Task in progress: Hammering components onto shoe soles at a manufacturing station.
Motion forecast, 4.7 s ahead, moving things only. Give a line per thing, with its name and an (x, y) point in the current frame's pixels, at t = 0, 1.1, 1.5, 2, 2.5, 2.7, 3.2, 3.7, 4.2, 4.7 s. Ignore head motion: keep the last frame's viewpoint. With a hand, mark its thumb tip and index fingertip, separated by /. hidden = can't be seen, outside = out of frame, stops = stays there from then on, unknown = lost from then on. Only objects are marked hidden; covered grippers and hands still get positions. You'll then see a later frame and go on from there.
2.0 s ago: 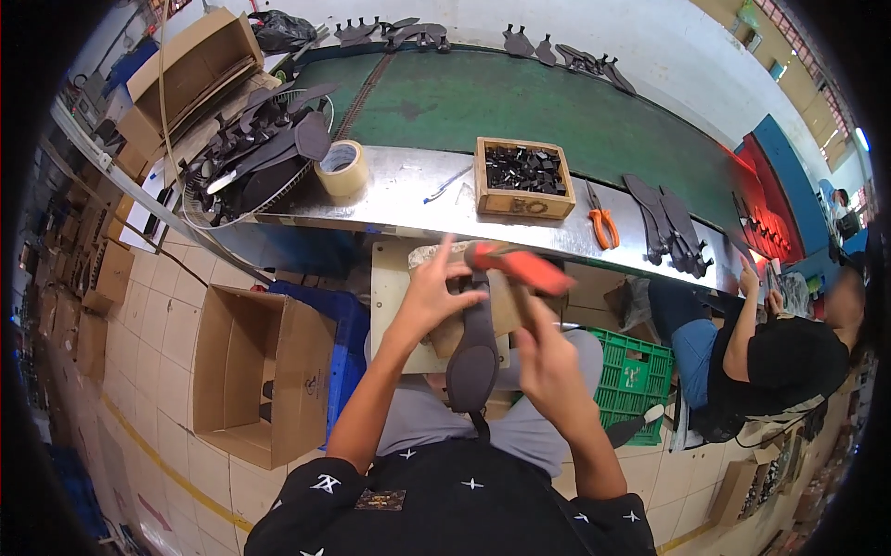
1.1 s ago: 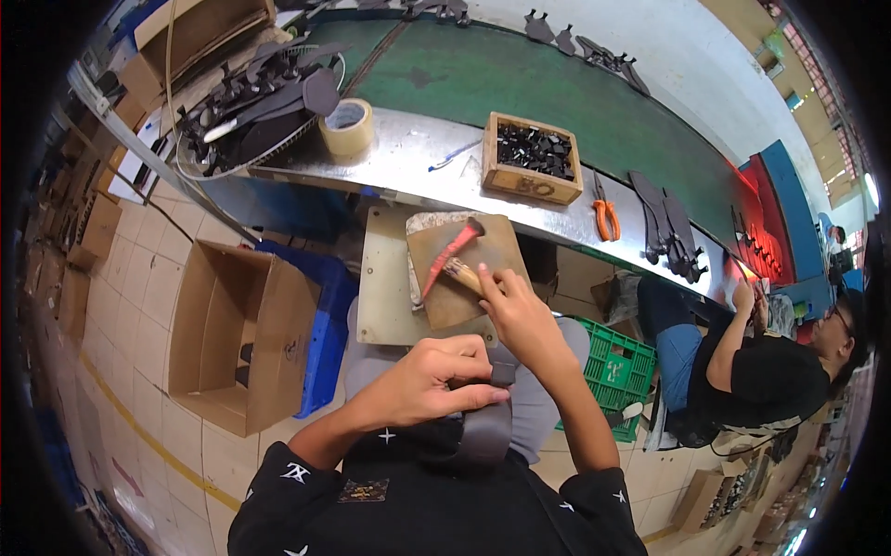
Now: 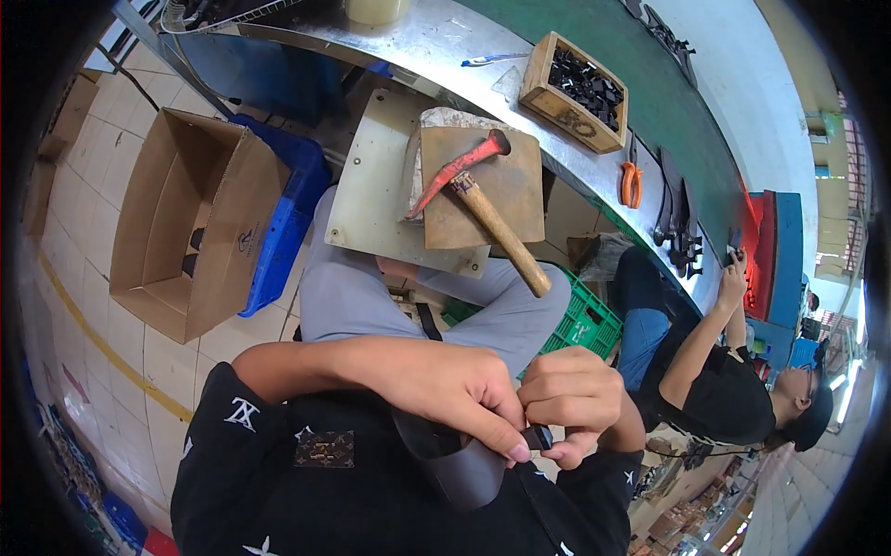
red-headed hammer with wooden handle: (480, 206) (480, 206) (480, 206) (465, 199) (559, 363) (542, 368) (587, 346) (685, 318) (592, 155) (526, 143)
dark gray heeled shoe sole: (469, 463) outside outside stops
dark gray heeled shoe sole: (668, 192) (668, 192) (697, 176) (444, 143) (513, 208) (513, 208) (513, 208) (513, 208) (471, 194) (475, 230)
small black heel tip: hidden hidden hidden hidden hidden hidden (609, 85) (612, 300) (538, 162) (495, 152)
right hand: (538, 456)/(525, 415) (675, 252)/(675, 251) (712, 171)/(702, 168) (482, 247)/(519, 209) (519, 367)/(518, 364) (521, 362)/(509, 359) (562, 339)/(555, 327) (613, 319)/(615, 282) (542, 179)/(543, 166) (512, 165)/(517, 145)

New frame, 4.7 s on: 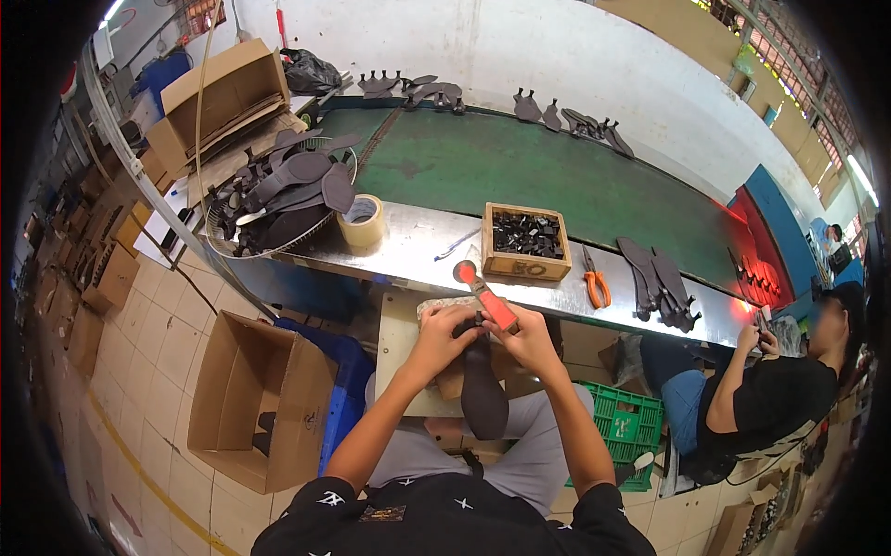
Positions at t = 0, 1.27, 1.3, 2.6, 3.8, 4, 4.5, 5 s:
red-headed hammer with wooden handle: (491, 306) (586, 332) (596, 344) (485, 361) (485, 361) (485, 361) (485, 361) (497, 372)
dark gray heeled shoe sole: (480, 379) (477, 385) (478, 385) (472, 501) (275, 154) (316, 162) stops
dark gray heeled shoe sole: hidden hidden hidden hidden (652, 265) (644, 274) (483, 285) (425, 394)
small black heel tip: (475, 320) (476, 324) (477, 323) (511, 463) hidden hidden hidden hidden
left hand: (480, 333)/(477, 315) (477, 341)/(469, 302) (476, 343)/(465, 295) (500, 478)/(512, 476) (242, 179)/(221, 164) (324, 207)/(310, 173) (507, 308)/(509, 257) (426, 309)/(429, 286)
right hand: (489, 325)/(488, 309) (542, 381)/(559, 335) (550, 387)/(572, 339) (516, 474)/(499, 450) (661, 323)/(664, 320) (658, 289)/(669, 291) (530, 292)/(495, 290) (522, 398)/(538, 361)

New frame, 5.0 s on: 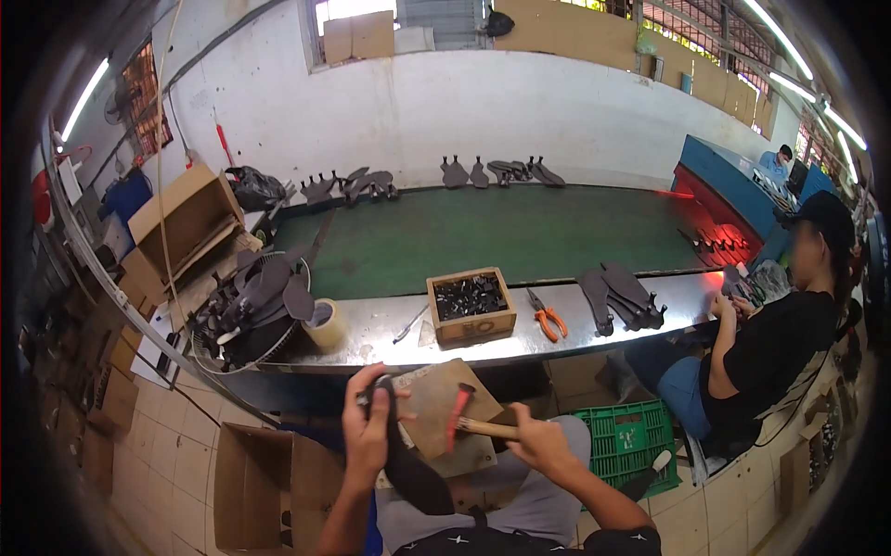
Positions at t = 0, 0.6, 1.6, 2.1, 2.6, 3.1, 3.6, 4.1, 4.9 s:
red-headed hammer with wooden handle: (479, 427) (567, 482) (605, 422) (554, 407) (528, 390) (498, 346) (449, 379) (443, 389) (444, 373)
dark gray heeled shoe sole: (402, 459) (440, 409) (440, 409) (440, 409) (440, 409) (449, 425) (468, 443) stops
small black heel tip: hidden hidden (501, 324) (486, 422) (471, 419) (459, 379) hidden hidden hidden
left hand: (382, 388)/(383, 368) (464, 283)/(456, 277) (491, 329)/(492, 321) (475, 437)/(478, 423) (467, 435)/(460, 426) (448, 377)/(446, 368) (452, 398)/(447, 384) (447, 394)/(442, 383) (447, 397)/(441, 374)
right hand: (511, 445)/(515, 407) (542, 490)/(538, 490) (573, 422)/(566, 411) (499, 423)/(490, 406) (478, 425)/(476, 412) (470, 375)/(469, 379) (458, 392)/(455, 378) (451, 398)/(447, 387) (451, 389)/(451, 378)

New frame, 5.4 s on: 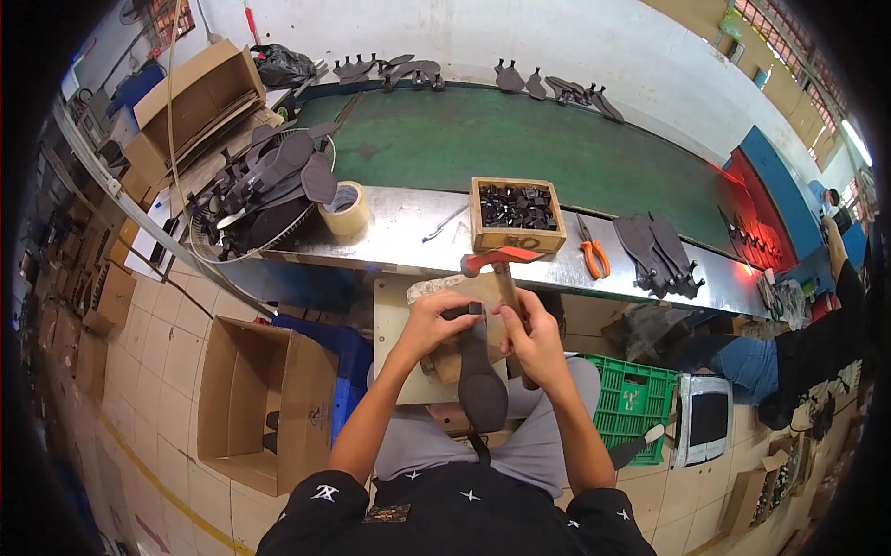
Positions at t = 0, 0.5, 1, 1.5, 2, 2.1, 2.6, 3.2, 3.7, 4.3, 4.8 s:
red-headed hammer with wooden handle: (505, 279) (509, 332) (620, 362) (563, 348) (481, 315) (474, 331) (482, 336) stops
dark gray heeled shoe sole: (479, 374) (477, 377) (476, 374) (478, 372) (483, 444) (480, 455) (477, 511) (481, 526) (499, 506) (543, 527) (558, 528)
small black heel tip: (475, 309) (473, 313) (476, 312) (478, 313) (488, 382) (488, 390) (537, 480) (539, 486) (543, 461) (572, 494) (575, 504)
left hand: (473, 321)/(476, 303) (469, 325)/(473, 308) (480, 337)/(447, 268) (481, 335)/(463, 278) (487, 401)/(485, 394) (492, 415)/(482, 414) (525, 496)/(511, 499) (527, 514)/(511, 505) (533, 478)/(532, 460) (565, 508)/(548, 490) (564, 519)/(544, 506)
right hand: (502, 313)/(498, 297) (512, 367)/(518, 336) (580, 384)/(585, 350) (534, 366)/(540, 340) (499, 337)/(494, 309) (493, 344)/(480, 320) (542, 498)/(525, 470) (548, 500)/(521, 462) (541, 465)/(523, 441) (568, 505)/(553, 470) (581, 513)/(575, 472)

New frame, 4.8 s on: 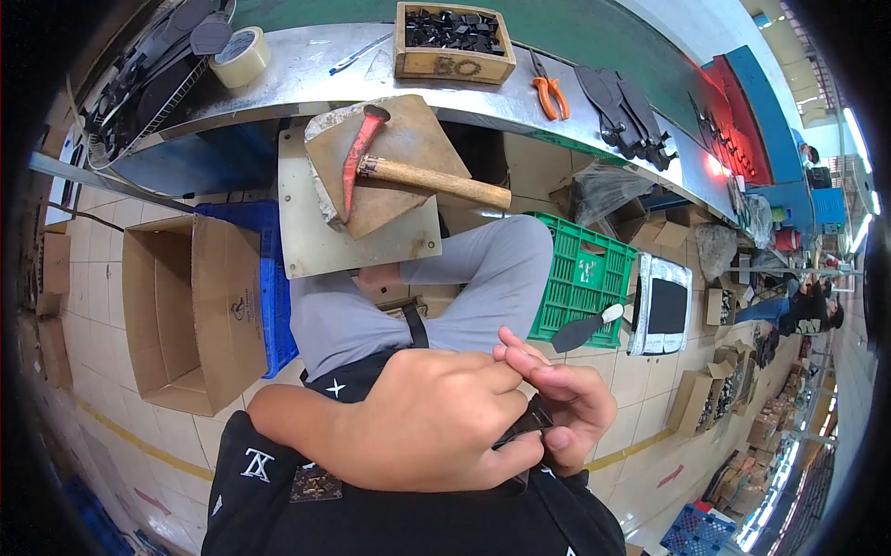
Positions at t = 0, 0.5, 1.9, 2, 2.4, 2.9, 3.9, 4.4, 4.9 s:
red-headed hammer with wooden handle: (405, 174) (405, 174) (405, 174) (405, 174) (405, 174) (405, 174) (563, 292) (554, 272) (655, 212)
dark gray heeled shoe sole: (519, 466) (507, 511) (570, 287) (583, 278) stops
dark gray heeled shoe sole: hidden hidden hidden hidden (795, 187) (600, 257) (449, 95) (554, 163) (554, 163)
small black heel tip: (539, 416) (550, 468) hidden hidden hidden hidden hidden hidden hidden
left hand: (524, 435)/(495, 417) (511, 487)/(524, 455) unknown
right hand: (548, 429)/(538, 367) (533, 492)/(556, 397) (579, 285)/(587, 291) (612, 241)/(619, 244) (665, 150)/(675, 155) (543, 137)/(534, 173) (523, 295)/(532, 300) (522, 268)/(524, 292) (570, 205)/(556, 188)

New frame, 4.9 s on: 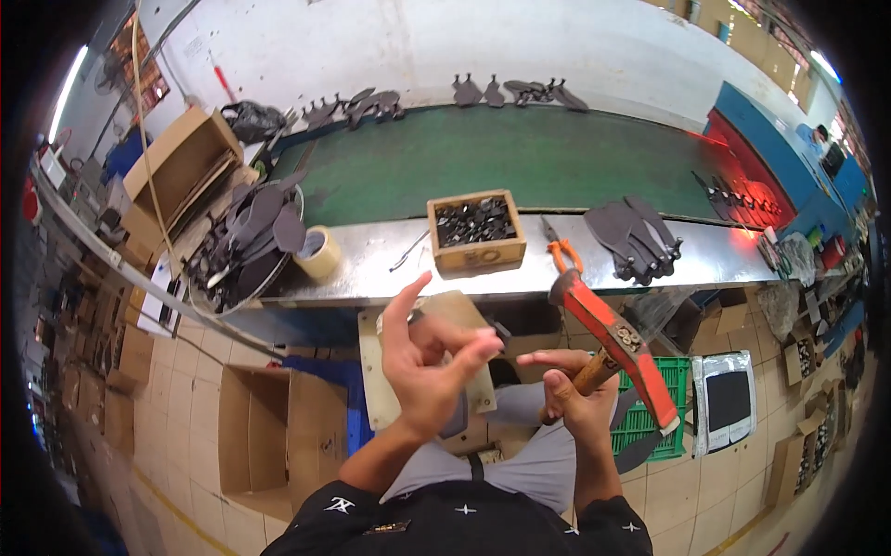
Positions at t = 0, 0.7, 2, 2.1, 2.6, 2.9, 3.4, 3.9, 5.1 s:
red-headed hammer with wooden handle: (607, 360) (505, 306) (454, 329) (464, 321) (465, 328) (464, 323) (442, 354) stops
dark gray heeled shoe sole: (448, 403) (426, 381) (443, 397) (441, 395) (439, 390) (443, 436) (442, 503) (434, 461) (247, 224)
small black heel tip: (498, 334) (452, 332) (439, 323) (436, 327) (435, 324) (448, 377) (469, 456) (431, 377) hidden
left hand: (490, 342)/(414, 271) (413, 323)/(387, 300) (440, 335)/(438, 322) (440, 343)/(435, 318) (444, 348)/(422, 303) (446, 387)/(453, 373) (459, 471)/(480, 476) (432, 398)/(424, 404) (374, 335)/(376, 318)
right hand: (547, 371)/(540, 359) (461, 343)/(459, 327) (461, 357)/(458, 329) (455, 362)/(450, 333) (457, 361)/(456, 337) (467, 345)/(465, 315) (471, 472)/(461, 445) (488, 413)/(466, 367) (600, 261)/(613, 252)

